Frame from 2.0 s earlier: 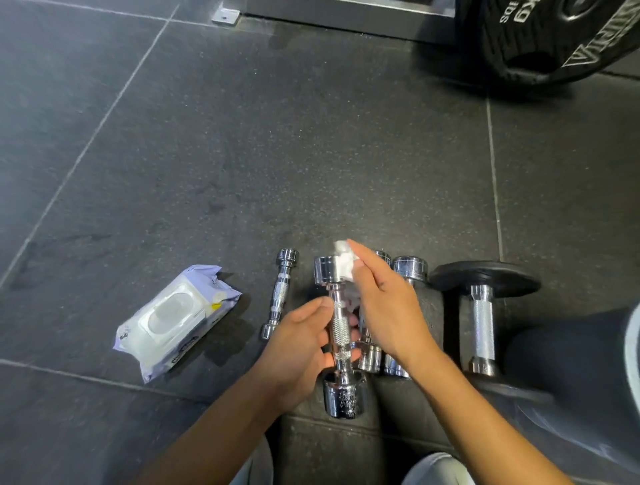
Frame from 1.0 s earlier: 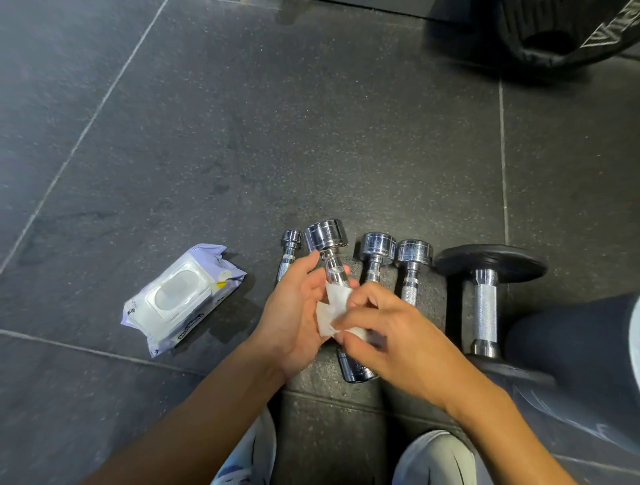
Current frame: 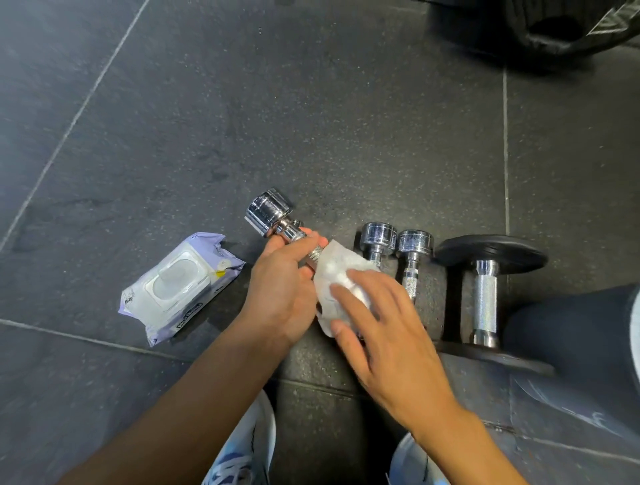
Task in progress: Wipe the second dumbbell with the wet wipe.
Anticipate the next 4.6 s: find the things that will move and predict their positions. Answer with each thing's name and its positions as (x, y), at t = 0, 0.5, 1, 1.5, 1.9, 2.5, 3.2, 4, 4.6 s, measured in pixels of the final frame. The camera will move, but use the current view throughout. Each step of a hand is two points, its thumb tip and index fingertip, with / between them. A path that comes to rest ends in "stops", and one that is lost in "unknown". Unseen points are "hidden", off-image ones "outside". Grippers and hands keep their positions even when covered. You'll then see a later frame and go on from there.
medium chrome dumbbell: (312, 254) (319, 262) (320, 259) (324, 261) (323, 268) (328, 258) (324, 267) (345, 304) (392, 296)
white wet wipe: (340, 282) (375, 310) (369, 283) (374, 309) (379, 347) (378, 344) (378, 285) (352, 285) (379, 291)
left hand: (321, 237)/(316, 232) (325, 241)/(316, 242) (331, 238)/(322, 238) (338, 241)/(325, 237) (330, 244)/(319, 238) (332, 234)/(319, 231) (335, 247)/(323, 240) (354, 250)/(377, 266) (382, 377)/(360, 326)
right hand: (338, 321)/(338, 289) (356, 258)/(340, 270) (361, 282)/(368, 266) (349, 297)/(356, 286) (348, 295)/(336, 316) (365, 278)/(341, 289) (373, 279)/(365, 286) (338, 266)/(340, 264) (383, 250)/(390, 266)

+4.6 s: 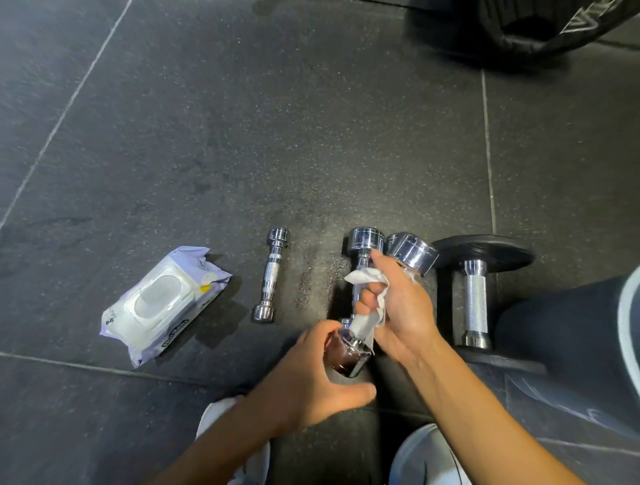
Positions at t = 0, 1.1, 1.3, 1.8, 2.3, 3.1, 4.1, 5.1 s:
medium chrome dumbbell: (380, 303) (360, 301) (369, 301) (360, 324) (355, 321) (349, 317) (355, 316) (346, 323)
white wet wipe: (367, 298) (354, 316) (353, 305) (358, 301) (376, 276) (382, 269) (396, 268) (399, 267)
left hand: (373, 388)/(350, 335) (366, 389)/(365, 383) (359, 374)/(344, 354) (357, 397)/(372, 396) (338, 401)/(333, 364) (327, 383)/(321, 345) (321, 400)/(323, 347) (330, 417)/(329, 383)
right hand: (369, 256)/(377, 272) (327, 274)/(348, 290) (344, 267)/(352, 272) (354, 268)/(348, 268) (410, 239)/(373, 247) (418, 238)/(394, 247) (434, 243)/(391, 243) (432, 261)/(396, 227)

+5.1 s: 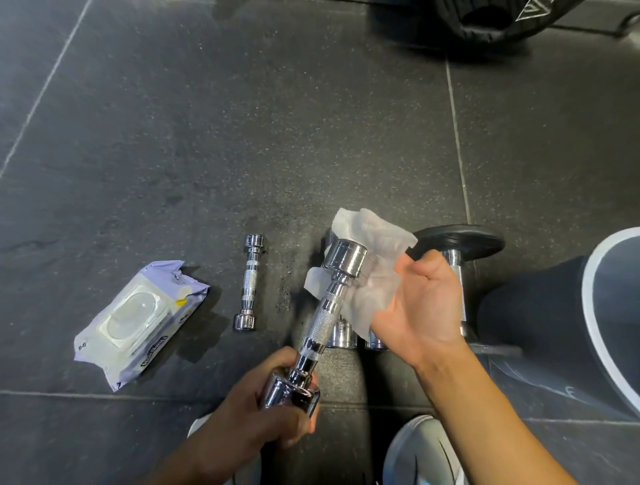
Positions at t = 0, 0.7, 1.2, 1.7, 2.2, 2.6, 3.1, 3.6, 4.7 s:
medium chrome dumbbell: (322, 325) (316, 317) (315, 314) (316, 329) (327, 339) (323, 319) (324, 320) (328, 295) (346, 312)
white wet wipe: (368, 265) (349, 247) (347, 246) (341, 267) (360, 301) (360, 265) (353, 273) (361, 253) (341, 244)
left hand: (310, 422)/(309, 387) (306, 409)/(312, 378) (306, 413)/(310, 381) (296, 424)/(309, 389) (298, 417)/(298, 375) (271, 354)/(314, 375) (295, 393)/(295, 358) (291, 358)/(292, 325) (358, 352)/(348, 347)
right hand: (399, 256)/(362, 225) (338, 265)/(344, 247) (365, 270)/(359, 228) (337, 280)/(338, 252) (344, 299)/(342, 299) (356, 275)/(361, 254) (348, 273)/(356, 262) (359, 255)/(355, 248) (344, 225)/(323, 229)

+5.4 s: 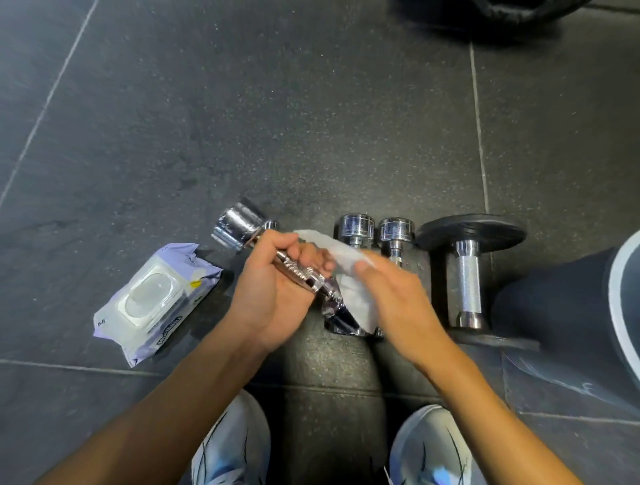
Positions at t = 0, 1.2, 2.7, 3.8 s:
medium chrome dumbbell: (294, 270) (274, 266) (278, 262) (283, 263)
white wet wipe: (348, 275) (336, 317) (341, 285) (341, 288)
left hand: (301, 235)/(289, 255) (278, 230)/(262, 254) (277, 226)/(261, 254) (292, 235)/(271, 260)
right hand: (356, 265)/(337, 264) (314, 267)/(318, 274) (331, 310)/(328, 257) (360, 257)/(345, 258)

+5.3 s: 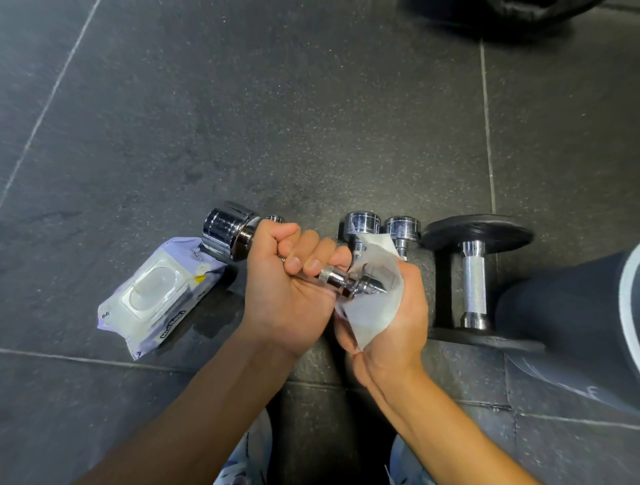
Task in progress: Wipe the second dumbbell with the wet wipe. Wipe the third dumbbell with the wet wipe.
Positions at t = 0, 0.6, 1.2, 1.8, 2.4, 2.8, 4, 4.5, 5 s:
white wet wipe: (372, 295) (326, 311) (377, 302) (389, 228) (355, 207) (353, 266) (345, 291) (347, 289) (351, 262)
left hand: (302, 226)/(280, 256) (308, 236)/(286, 258) (326, 252)/(317, 259) (317, 255)/(318, 261) (314, 265)/(317, 242) (312, 269)/(322, 264) (350, 237)/(357, 257) (345, 258)/(350, 254) (345, 294)/(351, 294)
right hand: (381, 256)/(357, 273) (312, 312)/(336, 299) (392, 283)/(374, 286) (399, 213)/(387, 220) (365, 230)/(359, 201) (351, 289)/(342, 256) (356, 318)/(346, 287) (342, 298)/(335, 291) (349, 255)/(363, 260)

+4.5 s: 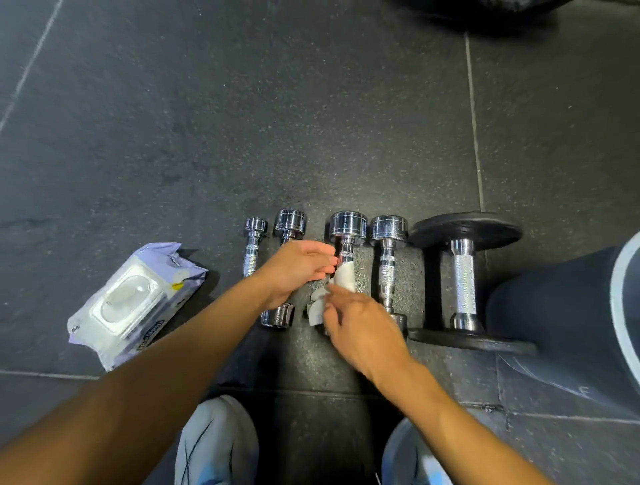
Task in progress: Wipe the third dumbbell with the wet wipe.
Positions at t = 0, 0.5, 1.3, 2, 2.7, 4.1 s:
white wet wipe: (332, 293) (337, 264) (338, 288) (339, 282) (336, 279) (325, 317)
left hand: (331, 260)/(335, 256) (331, 298)/(337, 298) (315, 307)/(322, 308) (284, 295)/(291, 296) (328, 238)/(346, 208) (338, 241)/(328, 225)
right hand: (327, 303)/(320, 295) (334, 257)/(349, 261) (337, 290)/(349, 293) (344, 303)/(346, 286) (336, 285)/(353, 287) (320, 347)/(328, 306)

